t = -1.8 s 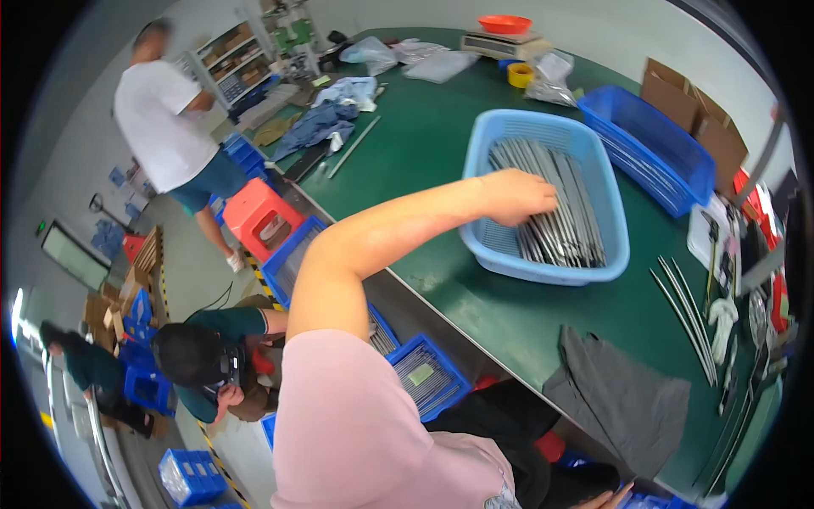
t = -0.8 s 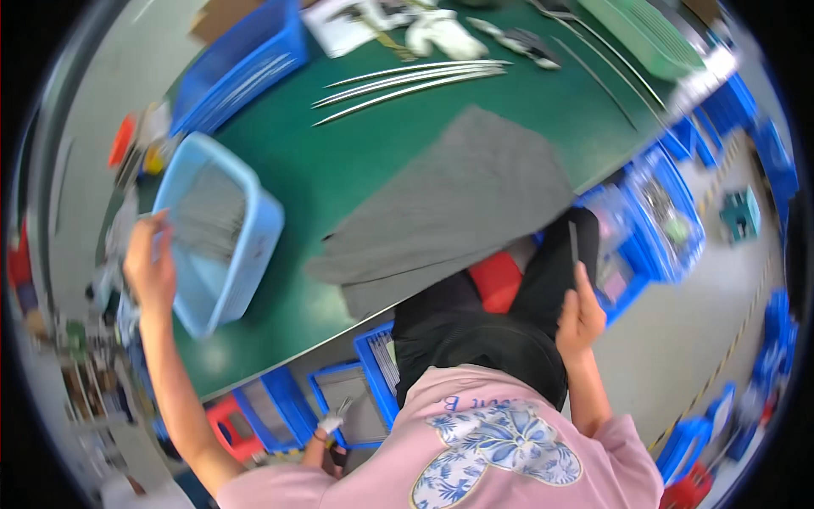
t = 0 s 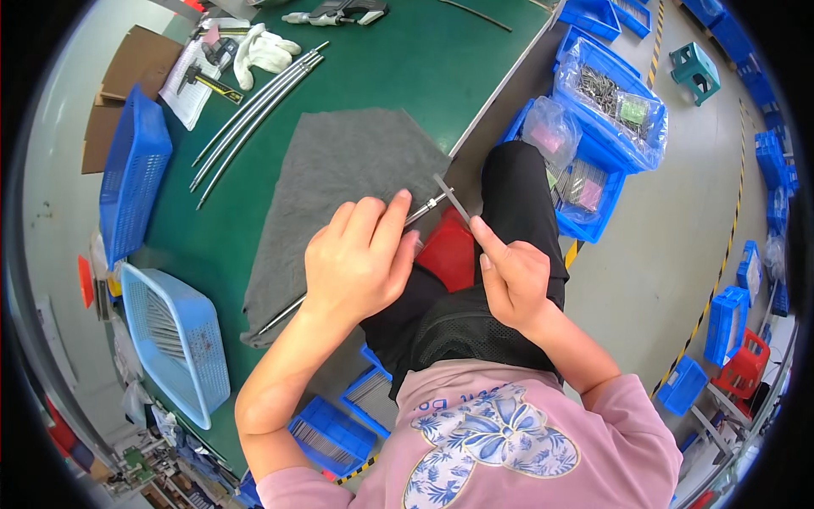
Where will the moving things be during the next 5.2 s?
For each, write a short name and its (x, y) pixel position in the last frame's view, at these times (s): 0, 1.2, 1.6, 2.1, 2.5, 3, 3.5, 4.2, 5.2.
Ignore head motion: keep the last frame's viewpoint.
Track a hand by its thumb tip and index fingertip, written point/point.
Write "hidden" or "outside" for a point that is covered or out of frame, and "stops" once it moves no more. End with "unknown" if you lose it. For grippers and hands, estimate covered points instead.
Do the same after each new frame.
long steel rod with stepped ends: (355, 261) (368, 268) (365, 269) (366, 270) (369, 264) (371, 266) (371, 261) stops
thin flat metal file: (454, 201) (457, 211) (456, 208) (451, 205) (436, 185) (450, 202) (460, 223) (440, 204) (416, 180)
left hand: (402, 233)/(407, 196) (423, 224)/(418, 224) (420, 225)/(414, 224) (420, 225)/(414, 227) (421, 222)/(415, 225) (425, 230)/(420, 230) (421, 227)/(415, 227) (416, 228)/(408, 232) (413, 228)/(404, 229)
right hand: (484, 255)/(470, 219) (486, 262)/(461, 229) (483, 267)/(460, 232) (488, 266)/(457, 224) (495, 257)/(449, 210) (502, 266)/(462, 222) (484, 267)/(461, 232) (473, 258)/(452, 226) (485, 261)/(449, 216)

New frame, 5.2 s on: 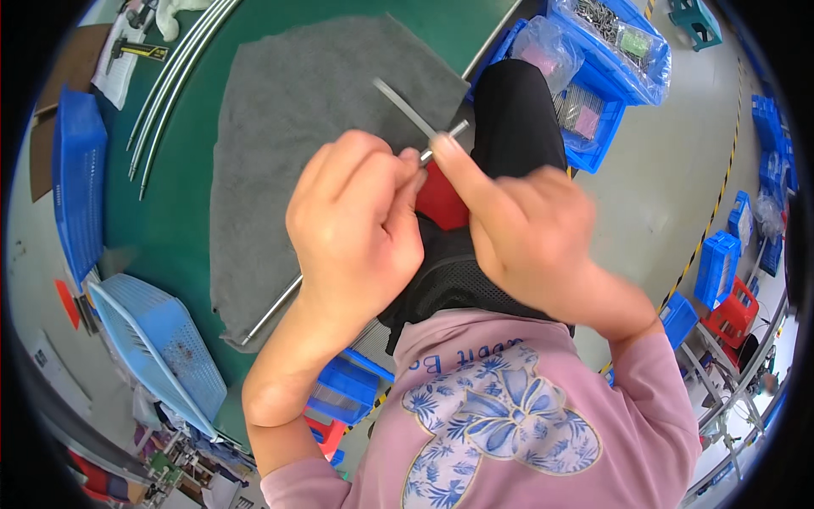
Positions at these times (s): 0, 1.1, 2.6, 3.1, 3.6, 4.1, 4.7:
thin flat metal file: (407, 111) (451, 166) (394, 118) (453, 195) (466, 184) stops
left hand: (409, 175)/(398, 180) (408, 174)/(397, 180) (398, 171)/(390, 178) (393, 172)/(387, 176) (392, 180)/(386, 177) (394, 178)/(391, 172) (402, 183)/(394, 179)
right hand: (500, 210)/(457, 158) (477, 207)/(453, 176) (482, 214)/(440, 162) (489, 228)/(473, 209) (501, 229)/(487, 203) (497, 227)/(484, 200) (495, 224)/(488, 194)

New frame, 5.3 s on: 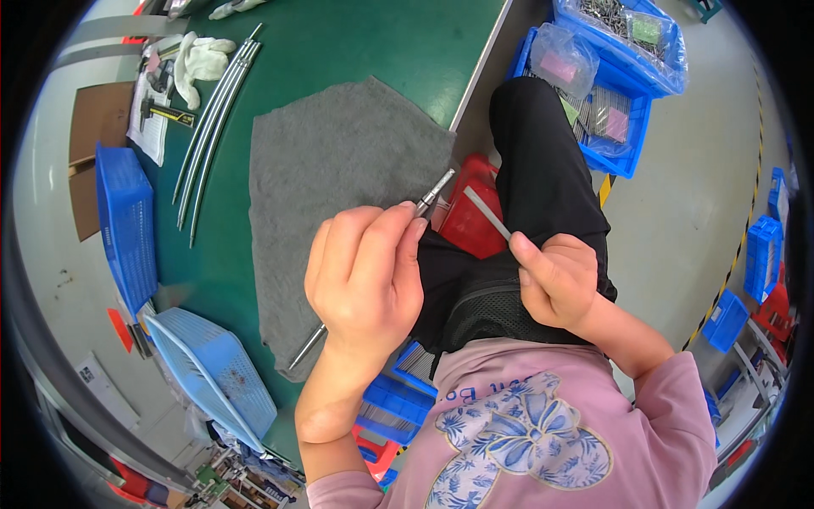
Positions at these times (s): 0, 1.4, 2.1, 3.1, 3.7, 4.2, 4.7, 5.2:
long steel rod with stepped ends: (370, 267) (405, 212) (378, 279) (374, 280) (371, 277) (374, 270) stops
thin flat metal file: (490, 214) hidden hidden (449, 163) (469, 206) (449, 210) (403, 176) (370, 151)
left hand: (413, 221)/(407, 208) (502, 163)/(494, 152) (445, 221)/(448, 205) (433, 226)/(435, 210) (423, 219)/(422, 215) (416, 219)/(414, 225) (409, 218)/(406, 224) (409, 215)/(405, 220)
right hand: (523, 262)/(506, 231) (551, 171)/(523, 142) (508, 206)/(483, 184) (514, 220)/(466, 189) (500, 232)/(472, 214) (475, 231)/(450, 216) (487, 238)/(444, 207) (470, 226)/(416, 184)

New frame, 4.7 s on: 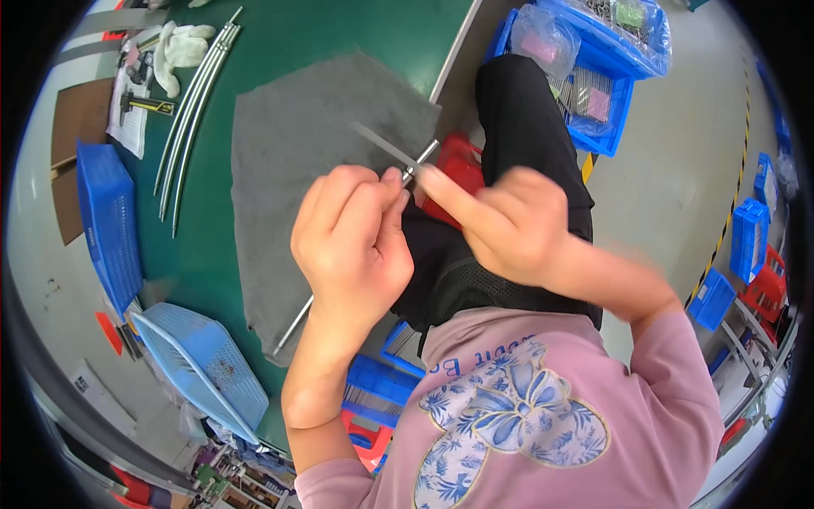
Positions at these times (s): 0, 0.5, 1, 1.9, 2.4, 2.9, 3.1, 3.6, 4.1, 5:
long steel rod with stepped ends: (354, 243) (356, 239) (357, 237) (354, 240) (358, 238) (359, 236) (360, 237) (360, 237) (357, 242) (332, 241)
thin flat metal file: (388, 148) (354, 123) (357, 124) (385, 151) (366, 140) (362, 128) (414, 162) (419, 177) (414, 184) (415, 72)
gray cloth: (324, 165) (324, 165) (324, 165) (324, 165) (324, 165) (324, 165) (324, 165) (324, 165) (324, 165) (316, 184)
left hand: (395, 190)/(392, 195) (394, 186)/(391, 191) (397, 184)/(394, 189) (392, 188)/(387, 200) (394, 189)/(390, 197) (396, 185)/(393, 189) (402, 187)/(399, 189) (393, 187)/(389, 198) (390, 198)/(382, 204) (372, 168)/(361, 164)
right hand: (474, 209)/(430, 177) (457, 197)/(402, 153) (451, 191)/(399, 151) (456, 202)/(423, 174) (467, 202)/(424, 169) (458, 199)/(404, 154) (489, 224)/(448, 185) (478, 212)/(448, 188) (484, 220)/(454, 194) (390, 161)/(398, 146)

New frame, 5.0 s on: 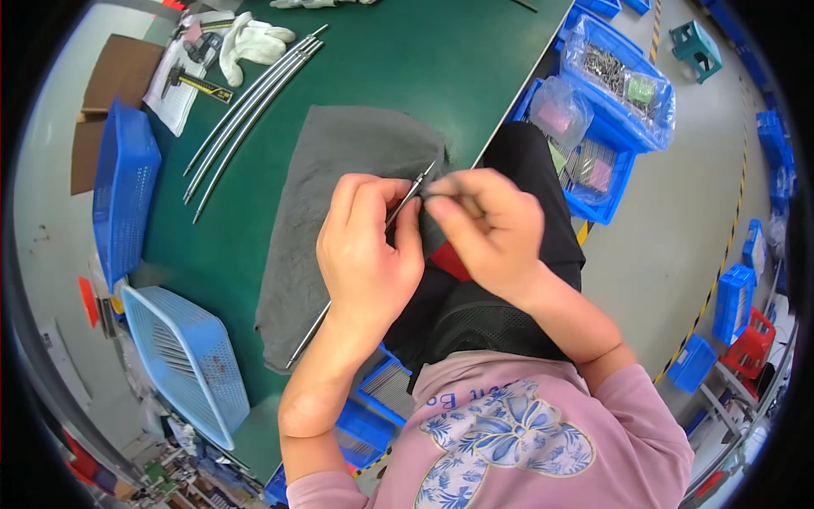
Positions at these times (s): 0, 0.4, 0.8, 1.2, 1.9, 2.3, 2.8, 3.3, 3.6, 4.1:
long steel rod with stepped ends: (361, 260) (354, 268) (353, 311) (364, 323) (361, 322) (357, 323) (119, 345) (295, 260) (346, 246) (355, 248)
thin flat metal file: (460, 126) (469, 83) (589, 151) (633, 187) (621, 183) (605, 175) (466, 170) (458, 201) (457, 138) (488, 148)
left hand: (407, 201)/(401, 195) (404, 213)/(398, 207) (419, 276)/(417, 274) (434, 292)/(434, 294) (447, 302)/(434, 303) (427, 289)/(422, 302) unknown
right hand: (427, 198)/(436, 186) (477, 135)/(482, 125) (523, 236)/(503, 237) (542, 266)/(525, 262) (539, 260)/(521, 261) (532, 258)/(514, 255) (455, 238)/(439, 235) (450, 253)/(454, 268) (457, 187)/(459, 212) (498, 184)/(483, 200)

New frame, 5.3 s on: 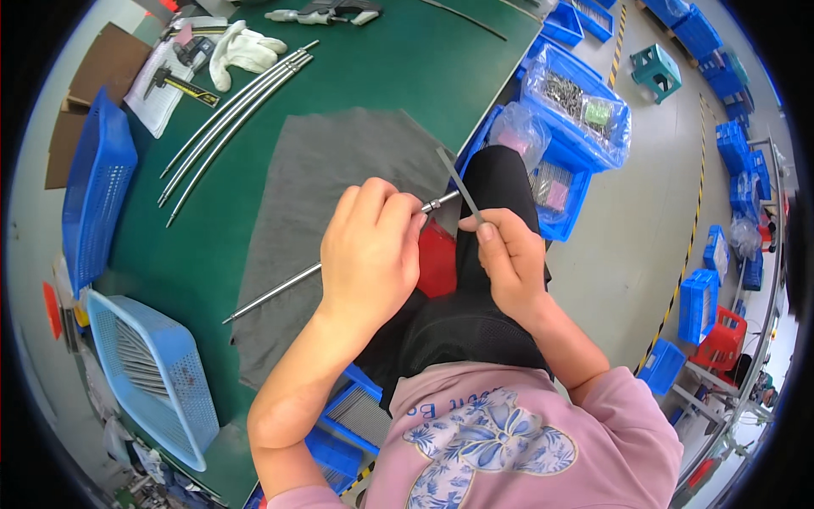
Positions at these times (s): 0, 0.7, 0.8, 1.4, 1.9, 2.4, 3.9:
long steel rod with stepped ends: (343, 255) (345, 256) (353, 260) (359, 270) stops
thin flat metal file: (460, 187) (434, 200) (438, 201) (440, 209) (423, 180) (430, 191) (434, 215)
left hand: (411, 216)/(411, 212) (413, 221)/(410, 214) (420, 225)/(416, 218) (420, 228)/(415, 228) (416, 228)/(415, 224) (416, 227)/(413, 225) (411, 233)/(409, 232)
right hand: (476, 232)/(464, 229) (451, 241)/(443, 228) (450, 242)/(453, 215) (464, 256)/(456, 230) (455, 236)/(441, 206) (464, 246)/(450, 217) (449, 247)/(440, 229)

